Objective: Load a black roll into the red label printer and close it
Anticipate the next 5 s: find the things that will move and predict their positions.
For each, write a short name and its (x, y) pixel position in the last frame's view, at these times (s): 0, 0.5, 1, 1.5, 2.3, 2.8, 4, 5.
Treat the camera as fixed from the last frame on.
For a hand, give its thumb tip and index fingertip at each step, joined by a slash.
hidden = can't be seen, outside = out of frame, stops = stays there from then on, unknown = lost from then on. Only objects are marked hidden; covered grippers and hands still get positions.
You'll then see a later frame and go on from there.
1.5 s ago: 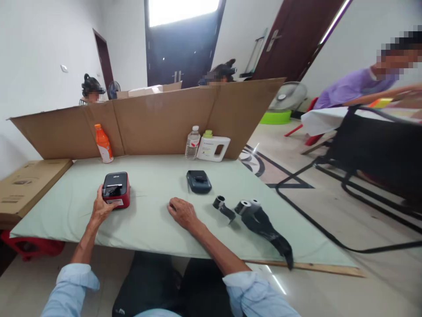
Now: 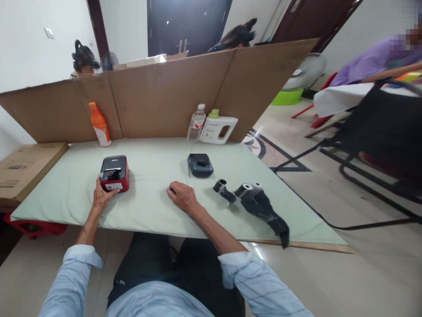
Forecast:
red label printer: (115, 173) (115, 173) (115, 172) (129, 164) (159, 168) stops
left hand: (119, 189)/(104, 175) (115, 184)/(101, 173) (117, 186)/(108, 173) (131, 181)/(122, 166) (145, 177)/(148, 162) (149, 168)/(151, 162) stops
right hand: (170, 190)/(170, 192) (169, 189)/(169, 191) (145, 191)/(144, 179) (134, 183)/(135, 168) unknown

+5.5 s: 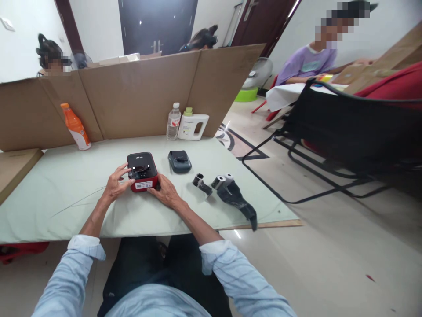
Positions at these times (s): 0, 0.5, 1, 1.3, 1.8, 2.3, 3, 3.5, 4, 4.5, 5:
black roll with loose tail: hidden hidden hidden hidden hidden (140, 173) (140, 169) (139, 168) (139, 163) (138, 160) (137, 157)
left hand: (133, 180)/(133, 170) (134, 182)/(133, 174) (134, 181)/(133, 174) (134, 181)/(132, 174) (133, 180)/(133, 176) (132, 181)/(133, 171) (139, 172)/(140, 168) (141, 172)/(142, 166) (142, 159)/(142, 161) (137, 155)/(136, 155) (141, 163)/(143, 158)
right hand: (147, 188)/(150, 172) (147, 188)/(150, 172) (147, 188)/(150, 171) (147, 188)/(150, 171) (147, 188)/(150, 172) (146, 187)/(149, 171) (147, 187)/(149, 172) (147, 187)/(150, 171) (147, 167)/(147, 158) (140, 154)/(145, 158) (137, 136)/(147, 142)

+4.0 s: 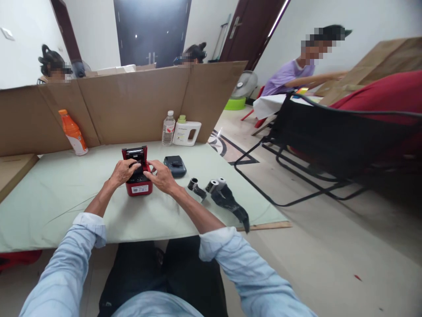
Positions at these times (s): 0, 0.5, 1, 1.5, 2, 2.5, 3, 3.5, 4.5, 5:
black roll with loose tail: (136, 168) (135, 165) (135, 163) (137, 165) (150, 170) (207, 178) (233, 174) (232, 177) (230, 182) (230, 182)
black roll with loose tail: (212, 187) (212, 187) (212, 187) (212, 187) (212, 187) (212, 187) (212, 187) (212, 187) (215, 168) (172, 154)
left hand: (139, 164)/(139, 166) (134, 160)/(134, 161) (138, 168)/(140, 164) (138, 167)/(140, 166) (151, 171)/(157, 170) (203, 174)/(213, 176) (229, 172)/(238, 176) (215, 164)/(224, 162) (214, 170)/(226, 169) (174, 158)/(180, 156)
right hand: (145, 172)/(144, 163) (137, 159)/(142, 163) (134, 142)/(144, 148) (142, 154)/(148, 158) (174, 174)/(173, 177) (238, 203)/(230, 204) (258, 201)/(250, 203) (254, 209)/(249, 201) (244, 200)/(235, 198) (220, 177)/(214, 179)

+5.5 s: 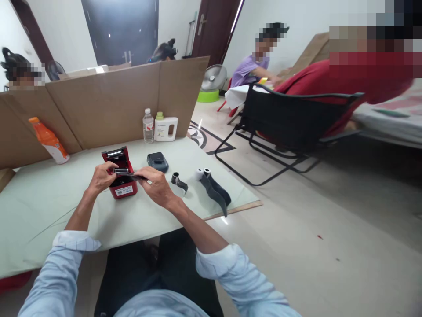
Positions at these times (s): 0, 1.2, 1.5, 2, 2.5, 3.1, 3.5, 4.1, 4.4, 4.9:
left hand: (114, 174)/(119, 169) (116, 176)/(118, 179) (113, 177)/(116, 179) (116, 177)/(115, 177) (113, 178)/(116, 179) (114, 179)/(122, 180) (117, 175)/(122, 179) unknown
right hand: (138, 177)/(130, 178) (129, 165)/(123, 166) (125, 166)/(120, 167) (121, 165)/(116, 166) (122, 165)/(117, 166) (123, 172)/(118, 173) (123, 177)/(117, 178) (125, 185)/(118, 185) (127, 188)/(118, 186) (126, 189)/(118, 187)

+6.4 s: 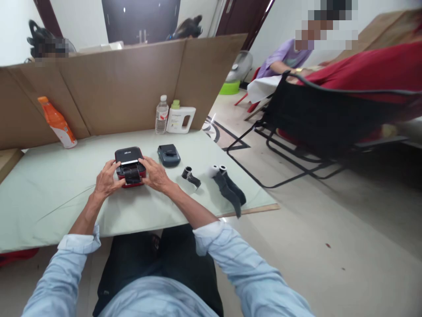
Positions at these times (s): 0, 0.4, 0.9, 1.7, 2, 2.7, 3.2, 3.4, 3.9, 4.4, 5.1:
red label printer: (130, 166) (130, 169) (129, 168) (96, 172) (85, 176) (87, 177) (85, 177) (86, 178) (87, 173) stops
left hand: (123, 178)/(121, 162) (123, 179)/(121, 162) (122, 179)/(120, 160) (91, 185)/(88, 165) (85, 189)/(74, 170) (87, 190)/(79, 174) (87, 190)/(76, 172) (88, 189)/(73, 172) (89, 185)/(73, 175) (102, 199)/(98, 197) unknown
right hand: (139, 178)/(137, 160) (139, 177)/(136, 160) (139, 178)/(137, 159) (106, 183)/(105, 160) (99, 189)/(99, 165) (98, 187)/(92, 169) (102, 192)/(97, 171) (113, 194)/(109, 178) (123, 196)/(124, 191) (126, 193)/(125, 188) (164, 147)/(171, 145)

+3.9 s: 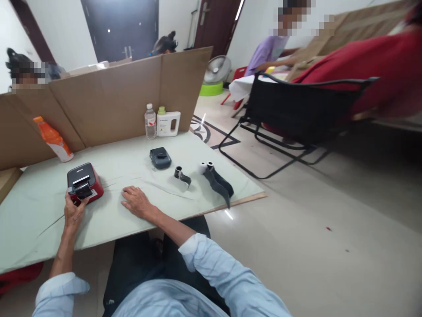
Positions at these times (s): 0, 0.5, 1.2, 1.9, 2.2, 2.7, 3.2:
small dark portable printer: (160, 158) (160, 158) (158, 154) (135, 176) (136, 178) stops
left hand: (88, 195)/(72, 187) (101, 208)/(97, 207) unknown
right hand: (122, 203)/(122, 198) (124, 200)/(123, 195) (156, 153)/(162, 150) (138, 178)/(140, 167) (138, 188)/(142, 171) (138, 191)/(141, 173) (138, 191)/(141, 174)

